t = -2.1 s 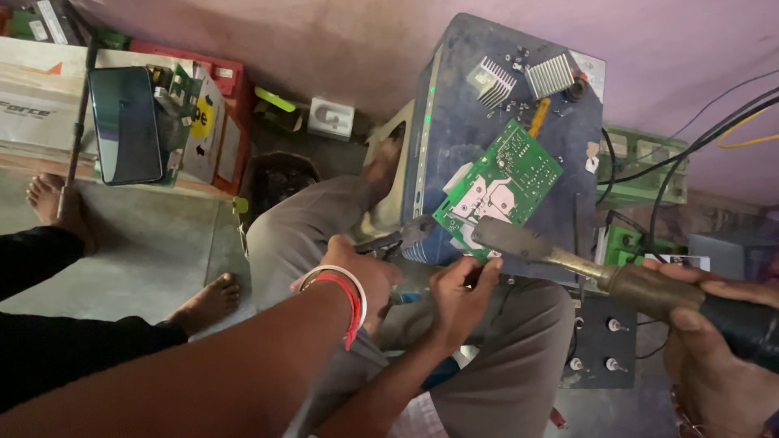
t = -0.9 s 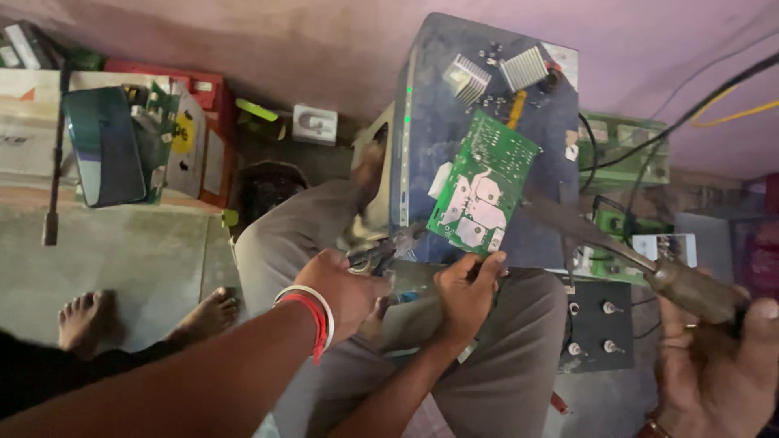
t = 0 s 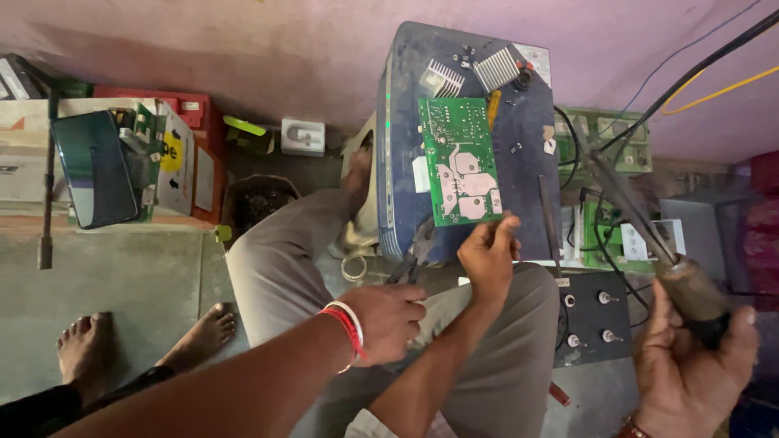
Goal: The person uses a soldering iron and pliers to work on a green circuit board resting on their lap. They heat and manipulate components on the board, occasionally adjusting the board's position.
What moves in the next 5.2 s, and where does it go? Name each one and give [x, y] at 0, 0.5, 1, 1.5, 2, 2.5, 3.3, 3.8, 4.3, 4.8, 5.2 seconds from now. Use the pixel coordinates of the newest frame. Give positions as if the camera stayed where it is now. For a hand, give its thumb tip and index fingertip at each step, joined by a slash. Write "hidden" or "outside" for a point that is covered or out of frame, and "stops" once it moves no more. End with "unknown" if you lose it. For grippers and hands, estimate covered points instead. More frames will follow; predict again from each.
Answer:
large soldering iron: [672, 262] [685, 291] [671, 346] [642, 324] [612, 323] [611, 337] [584, 321] [600, 319] [611, 324] [613, 327] [617, 328]
left hand: [389, 351]/[395, 342] [415, 354]/[429, 348] [381, 332]/[376, 319] [593, 405]/[589, 364] [645, 362]/[639, 349] [630, 404]/[615, 361] [375, 294]/[377, 286] [377, 300]/[380, 295] [366, 292]/[398, 312] [380, 329]/[398, 321] [387, 344]/[400, 331]
right hand: [757, 318]/[720, 288] [773, 356]/[749, 324] [770, 419]/[766, 409] [712, 412]/[709, 379] [597, 404]/[618, 363] [592, 385]/[614, 349] [598, 371]/[621, 324] [614, 373]/[636, 329] [629, 377]/[658, 331] [628, 376]/[653, 333] [634, 379]/[652, 340]

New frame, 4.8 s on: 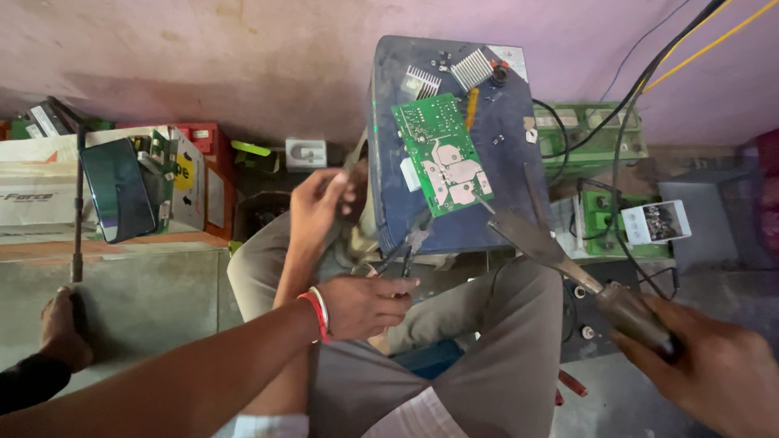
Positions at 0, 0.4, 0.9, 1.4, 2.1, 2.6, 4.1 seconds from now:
green circuit board: [442, 153] [445, 155] [450, 157] [449, 160] [451, 160] [451, 161] [460, 158]
large soldering iron: [600, 292] [605, 294] [572, 288] [560, 300] [557, 301] [556, 297] [552, 295]
left hand: [377, 317]/[394, 308] [384, 330]/[397, 317] [390, 315]/[389, 315] [408, 296]/[414, 297] [402, 304]/[418, 307] [408, 315]/[409, 319] [411, 309]/[415, 312]
right hand: [618, 339]/[639, 295] [625, 341]/[639, 301] [598, 333]/[607, 301] [587, 348]/[604, 309] [586, 348]/[605, 313] [585, 345]/[599, 324] [574, 341]/[589, 297]

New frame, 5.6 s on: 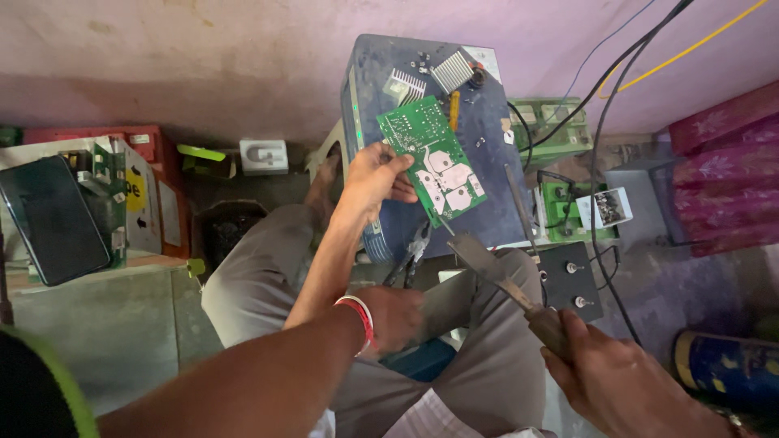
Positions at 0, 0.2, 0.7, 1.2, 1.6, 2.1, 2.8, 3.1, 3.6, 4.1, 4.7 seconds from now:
left hand: [375, 339]/[375, 338] [370, 339]/[378, 338] [370, 338]/[376, 338] [374, 343]/[379, 341] [394, 335]/[404, 328] [389, 342]/[394, 346] [394, 345]/[403, 345] [415, 346]/[419, 345] [413, 346]/[415, 350] [401, 346]/[403, 350] [400, 345]/[400, 350]

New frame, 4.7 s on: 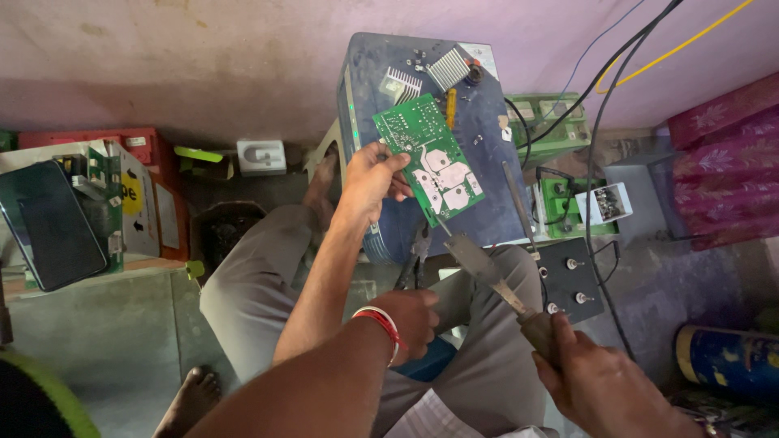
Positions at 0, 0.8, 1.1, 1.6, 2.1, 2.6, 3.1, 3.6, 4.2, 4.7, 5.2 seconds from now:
left hand: [400, 345]/[400, 350] [379, 338]/[384, 340] [384, 340]/[387, 338] [389, 339]/[392, 343] [388, 336]/[397, 341] [385, 336]/[389, 343] [416, 203]/[415, 201] [401, 158]/[396, 163] stops

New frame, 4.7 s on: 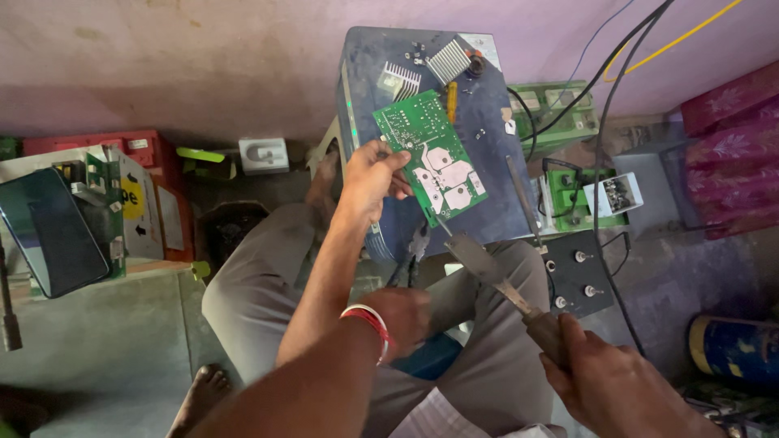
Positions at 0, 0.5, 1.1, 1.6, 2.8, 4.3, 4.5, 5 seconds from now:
large soldering iron: [529, 313] [529, 313] [529, 313] [530, 314] [543, 323] [592, 335] [582, 320] [573, 305]
right hand: [550, 364]/[562, 319] [549, 363]/[562, 315] [549, 364]/[561, 317] [551, 365]/[563, 318] [571, 376]/[585, 327] [591, 373]/[604, 344] [586, 359]/[600, 325] [595, 339]/[600, 305]

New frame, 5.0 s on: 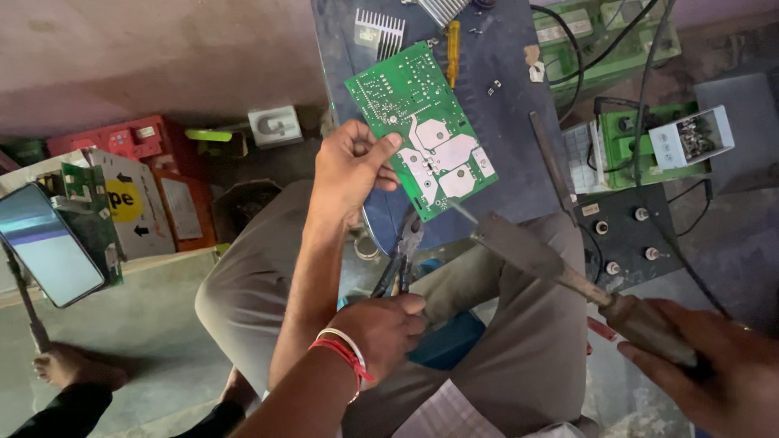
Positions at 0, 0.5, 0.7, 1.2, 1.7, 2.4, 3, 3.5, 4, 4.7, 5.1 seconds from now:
large soldering iron: [607, 302] [601, 292] [596, 287] [585, 286] [586, 282] [588, 278] [589, 275] [588, 275] [586, 275] [666, 303] [576, 312]
right hand: [633, 347]/[645, 304] [624, 336]/[640, 299] [624, 332]/[640, 290] [604, 329]/[615, 289] [605, 329]/[618, 292] [614, 327]/[628, 298] [613, 321]/[627, 285] [608, 323]/[626, 287] [607, 321]/[620, 286] [674, 358]/[705, 326] [599, 358]/[621, 317]

